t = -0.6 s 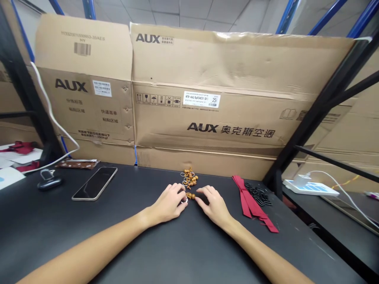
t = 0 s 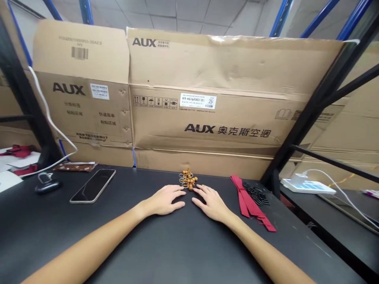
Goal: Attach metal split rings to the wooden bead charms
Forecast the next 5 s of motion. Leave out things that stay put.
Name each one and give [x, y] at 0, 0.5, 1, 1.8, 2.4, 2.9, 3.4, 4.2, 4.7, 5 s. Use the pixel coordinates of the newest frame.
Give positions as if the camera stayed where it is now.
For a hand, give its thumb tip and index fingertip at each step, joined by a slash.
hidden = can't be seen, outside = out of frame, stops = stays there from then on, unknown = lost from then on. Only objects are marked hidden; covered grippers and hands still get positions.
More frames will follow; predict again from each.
left hand: [184, 204]/[187, 194] [179, 197]/[177, 183] stops
right hand: [194, 199]/[192, 189] [197, 199]/[200, 185] stops

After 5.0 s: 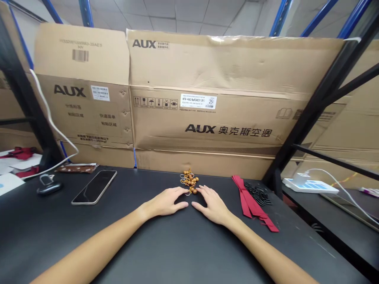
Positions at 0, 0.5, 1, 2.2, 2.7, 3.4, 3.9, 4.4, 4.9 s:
wooden bead charm: [193, 190] [196, 198] [193, 203] [195, 201] [197, 203] stops
metal split ring: [188, 193] [191, 202] stops
left hand: [188, 205]/[192, 192] [189, 208]/[195, 201] [193, 211]/[189, 207] [189, 203]/[190, 206] [189, 200]/[191, 205] [190, 208]/[190, 210] stops
right hand: [194, 203]/[196, 190] [196, 200]/[196, 202] [195, 201]/[196, 208] [196, 200]/[199, 207] [197, 202]/[197, 208] [194, 206]/[194, 209] stops

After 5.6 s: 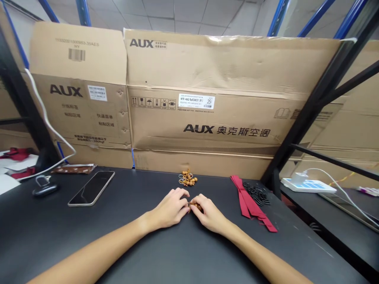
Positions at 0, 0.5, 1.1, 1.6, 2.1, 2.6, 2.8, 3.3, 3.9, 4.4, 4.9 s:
wooden bead charm: [196, 205] [196, 205] [207, 193] [205, 195] hidden hidden hidden hidden hidden hidden hidden
wooden bead charm: [188, 183] [188, 183] [188, 183] [190, 186] [190, 202] [189, 204] [191, 204] [192, 205] [191, 205] [191, 204] [191, 202]
metal split ring: [189, 204] [189, 204] [180, 193] hidden hidden hidden hidden hidden hidden hidden hidden
metal split ring: [181, 181] [181, 181] [181, 181] [186, 186] [188, 205] [187, 208] hidden hidden hidden hidden [188, 203]
left hand: [189, 208]/[187, 211] [189, 208]/[186, 210] [178, 193]/[176, 195] [184, 194]/[185, 191] [186, 205]/[189, 205] [190, 211]/[190, 209] [190, 208]/[190, 211] [190, 205]/[191, 209] [192, 210]/[190, 211] stops
right hand: [192, 205]/[193, 210] [192, 205]/[192, 209] [203, 193]/[202, 188] [201, 195]/[199, 191] [196, 203]/[192, 199] [195, 204]/[193, 206] [195, 203]/[193, 206] [195, 208]/[190, 209] [194, 208]/[190, 211] [194, 207]/[190, 209] [195, 204]/[194, 208]

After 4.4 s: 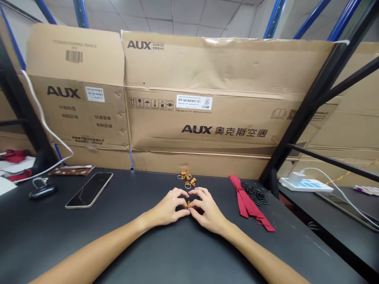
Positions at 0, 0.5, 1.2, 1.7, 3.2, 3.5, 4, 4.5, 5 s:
wooden bead charm: [189, 205] [189, 203] [189, 203] [193, 197] hidden hidden [210, 194] stops
wooden bead charm: [192, 182] [192, 182] [192, 182] [192, 182] [192, 194] [193, 202] stops
metal split ring: hidden [186, 204] [186, 203] [184, 201] [174, 190] stops
metal split ring: [188, 185] [188, 185] [188, 185] [188, 185] [191, 203] [187, 205] stops
left hand: [189, 213]/[188, 213] [189, 210]/[187, 212] [188, 209]/[189, 211] [184, 203]/[184, 208] [189, 209]/[193, 207] [189, 212]/[190, 210] [187, 205]/[187, 210] stops
right hand: [192, 208]/[189, 210] [193, 205]/[192, 209] [192, 206]/[190, 210] [197, 200]/[195, 202] [200, 199]/[192, 190] [195, 204]/[192, 203] [194, 204]/[192, 205] [192, 205]/[191, 207] [192, 207]/[191, 210]

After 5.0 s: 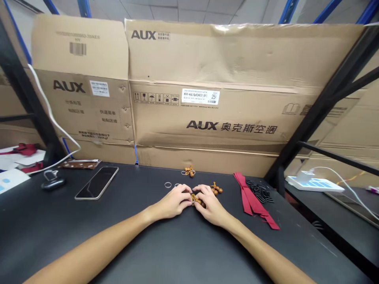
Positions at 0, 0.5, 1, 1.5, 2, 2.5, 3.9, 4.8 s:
wooden bead charm: [197, 200] [194, 197] [195, 198] [198, 196] [204, 191] [205, 184] hidden hidden
wooden bead charm: [192, 173] [192, 173] [192, 173] [192, 173] [192, 173] [192, 173] [196, 198] [195, 198]
metal split ring: [168, 185] [168, 185] [168, 185] [168, 185] [164, 184] [160, 183] stops
metal split ring: [192, 202] [194, 203] [195, 204] [197, 205] hidden hidden [175, 180] [175, 180]
metal split ring: [183, 173] [183, 173] [183, 173] [183, 173] [183, 173] hidden [192, 199] [192, 200]
left hand: [192, 202]/[193, 205] [193, 204]/[192, 205] [192, 203]/[192, 204] [194, 206]/[195, 209] [188, 193]/[187, 193] [189, 180]/[188, 178] [191, 200]/[191, 203] [193, 202]/[191, 204]
right hand: [196, 202]/[195, 205] [196, 200]/[195, 204] [195, 201]/[193, 205] [198, 198]/[195, 201] [201, 193]/[200, 189] [205, 189]/[203, 186] [200, 196]/[199, 199] [200, 196]/[199, 199]

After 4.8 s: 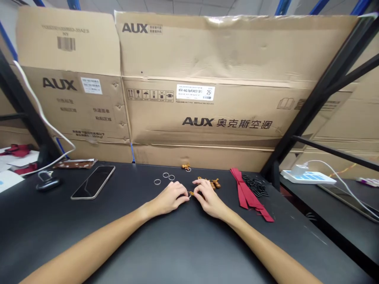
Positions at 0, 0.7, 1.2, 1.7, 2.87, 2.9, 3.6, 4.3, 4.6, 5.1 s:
wooden bead charm: [192, 194] [193, 194] [192, 195] [190, 196] [191, 194] [191, 194] [197, 190] [197, 187] hidden hidden
wooden bead charm: [185, 166] [185, 166] [185, 166] [185, 166] [185, 166] [185, 166] [185, 166] [192, 176] [196, 180] [191, 195]
metal split ring: [188, 196] [190, 196] [188, 197] [187, 196] [188, 196] [188, 196] [185, 197] [176, 186] [173, 182] [173, 182]
metal split ring: [188, 169] [188, 169] [188, 169] [188, 169] [188, 169] [188, 169] [188, 169] [188, 181] [188, 187] [188, 201]
left hand: [189, 198]/[187, 200] [189, 197]/[190, 200] [188, 198]/[188, 201] [188, 198]/[188, 201] [188, 198]/[188, 201] [188, 198]/[188, 201] [185, 197]/[184, 200] [188, 172]/[191, 170] [187, 195]/[194, 190] [189, 201]/[189, 205]
right hand: [196, 192]/[195, 196] [197, 192]/[196, 196] [196, 193]/[195, 196] [195, 194]/[193, 197] [195, 193]/[194, 195] [195, 193]/[194, 195] [201, 187]/[199, 190] [200, 187]/[199, 188] [197, 190]/[197, 189] [195, 197]/[191, 195]

